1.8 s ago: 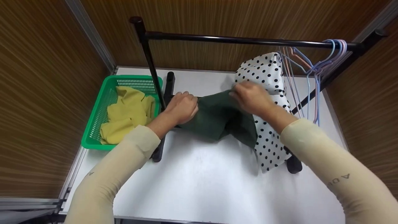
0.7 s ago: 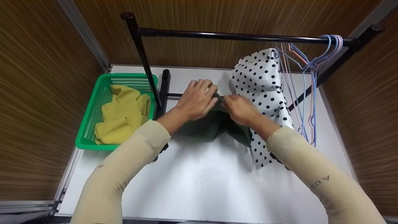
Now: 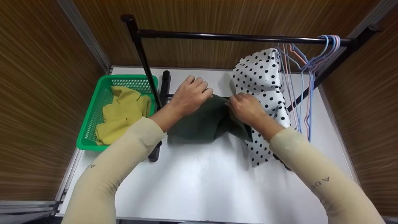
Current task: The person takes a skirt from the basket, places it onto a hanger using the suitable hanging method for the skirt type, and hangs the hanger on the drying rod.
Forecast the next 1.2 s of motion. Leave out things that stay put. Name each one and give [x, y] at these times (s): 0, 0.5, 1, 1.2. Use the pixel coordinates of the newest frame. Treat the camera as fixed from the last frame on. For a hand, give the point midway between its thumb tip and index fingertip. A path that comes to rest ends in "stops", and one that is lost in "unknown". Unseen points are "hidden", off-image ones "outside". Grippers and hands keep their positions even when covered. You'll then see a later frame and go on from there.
dark green skirt: [208, 119] [209, 114] [208, 109] [209, 104]
left hand: [213, 90] [198, 85] [188, 78] [186, 75]
right hand: [234, 101] [245, 97] [252, 88] [257, 80]

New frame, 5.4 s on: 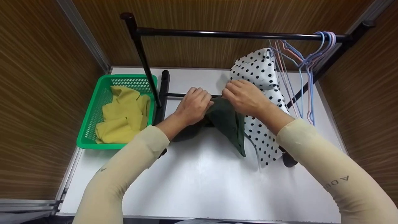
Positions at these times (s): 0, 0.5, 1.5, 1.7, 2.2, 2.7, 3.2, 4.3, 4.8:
left hand: [214, 100] [212, 100] [206, 103] [206, 105] [201, 107] [193, 110] [188, 113] [188, 122] [187, 126]
right hand: [228, 93] [231, 92] [237, 89] [238, 88] [239, 88] [240, 86] [242, 85] stops

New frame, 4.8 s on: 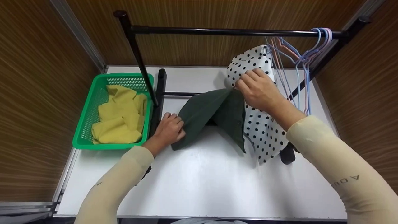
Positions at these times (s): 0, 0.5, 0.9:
left hand: [185, 124] [180, 126] [169, 120]
right hand: [241, 83] [244, 80] [254, 76]

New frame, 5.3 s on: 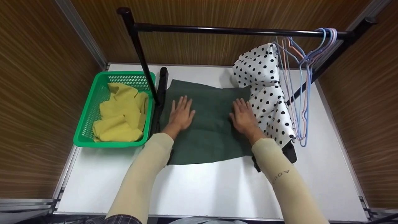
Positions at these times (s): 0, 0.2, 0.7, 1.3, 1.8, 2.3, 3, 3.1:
left hand: [196, 103] [196, 109] [196, 111] [195, 110] [191, 110] [157, 104] [154, 113] [150, 123]
right hand: [236, 106] [238, 112] [236, 112] [234, 111] [237, 112] [244, 99] [263, 74] [268, 71]

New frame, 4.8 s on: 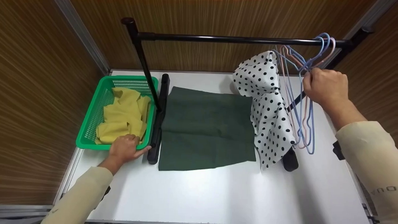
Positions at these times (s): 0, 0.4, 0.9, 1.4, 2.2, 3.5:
pink plastic hanger: [307, 86] [307, 85] [307, 86] [307, 86] [319, 83] [311, 98]
right hand: [315, 78] [317, 72] [316, 74] [309, 77] [320, 66] [321, 78]

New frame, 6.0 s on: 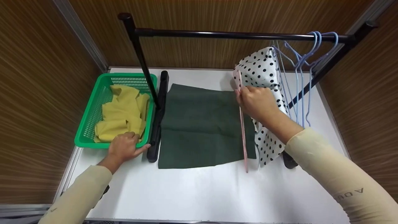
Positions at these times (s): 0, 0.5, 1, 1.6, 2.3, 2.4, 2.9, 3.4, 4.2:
dark green skirt: [207, 126] [207, 126] [207, 126] [207, 126] [207, 126] [207, 128] [206, 126] [209, 124] [198, 115]
pink plastic hanger: [241, 114] [249, 109] [254, 109] [257, 108] [258, 111] [259, 112] [262, 111] [267, 111] [268, 109]
left hand: [146, 142] [146, 142] [147, 141] [183, 122] [237, 152] [238, 150] [233, 142] [237, 139] [223, 113]
right hand: [244, 93] [256, 91] [262, 91] [264, 92] [265, 95] [267, 94] [268, 95] [274, 95] [273, 96]

